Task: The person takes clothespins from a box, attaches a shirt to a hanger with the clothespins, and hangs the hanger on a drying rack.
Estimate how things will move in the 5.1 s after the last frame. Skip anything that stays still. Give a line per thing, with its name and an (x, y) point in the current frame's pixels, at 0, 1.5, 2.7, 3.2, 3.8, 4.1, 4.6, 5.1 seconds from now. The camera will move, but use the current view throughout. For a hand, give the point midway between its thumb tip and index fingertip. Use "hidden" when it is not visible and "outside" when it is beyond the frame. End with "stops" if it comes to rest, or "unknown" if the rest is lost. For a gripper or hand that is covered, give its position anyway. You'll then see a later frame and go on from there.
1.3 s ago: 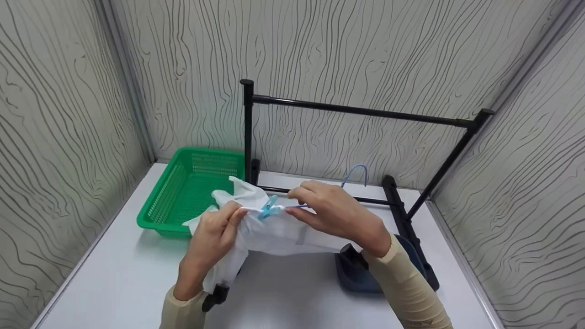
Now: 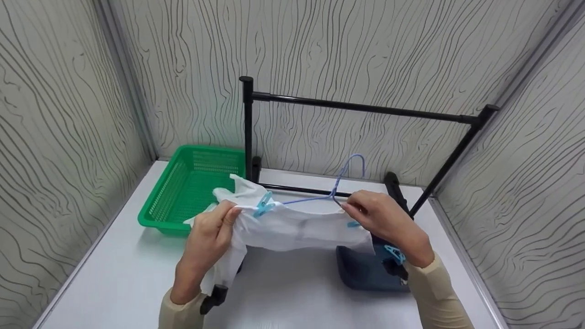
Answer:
white shirt: (274, 227) (283, 218) (298, 224) (319, 231) (331, 231) (329, 224) (331, 217) (325, 233)
blue wire hanger: (331, 196) (347, 176) (372, 189) (383, 179) (370, 153) (359, 149) (350, 143) (333, 140)
light blue clothespin: (263, 206) (275, 213) (346, 269) (365, 256) (358, 219) (351, 213) (346, 204) (329, 195)
light blue clothespin: (354, 224) (383, 184) (395, 161) (399, 146) (377, 121) (364, 119) (356, 119) (333, 120)
left hand: (247, 222) (258, 237) (340, 310) (358, 300) (359, 262) (355, 255) (352, 245) (336, 231)
right hand: (352, 217) (387, 200) (398, 168) (395, 153) (375, 140) (369, 139) (351, 151) (333, 152)

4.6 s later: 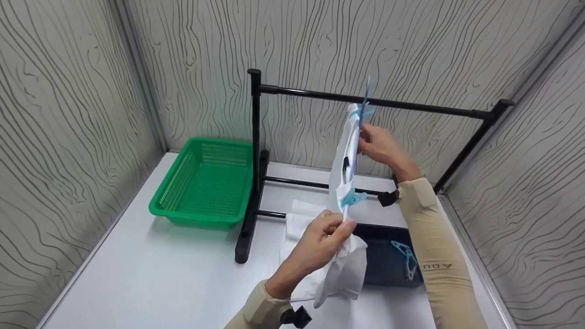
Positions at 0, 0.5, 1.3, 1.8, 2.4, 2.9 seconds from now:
white shirt: (336, 210) (330, 227) (316, 222) stops
blue wire hanger: (357, 137) (340, 134) (318, 130) (317, 133) (313, 141) (311, 140)
light blue clothespin: (352, 198) (335, 188) (315, 169) (315, 171) (313, 182) (310, 182)
light blue clothespin: (364, 112) (340, 114) (320, 110) (318, 112) (313, 120) (313, 120)
left hand: (356, 239) (341, 224) (323, 201) (319, 202) (319, 214) (315, 214)
right hand: (358, 146) (340, 146) (319, 150) (317, 151) (316, 158) (321, 158)

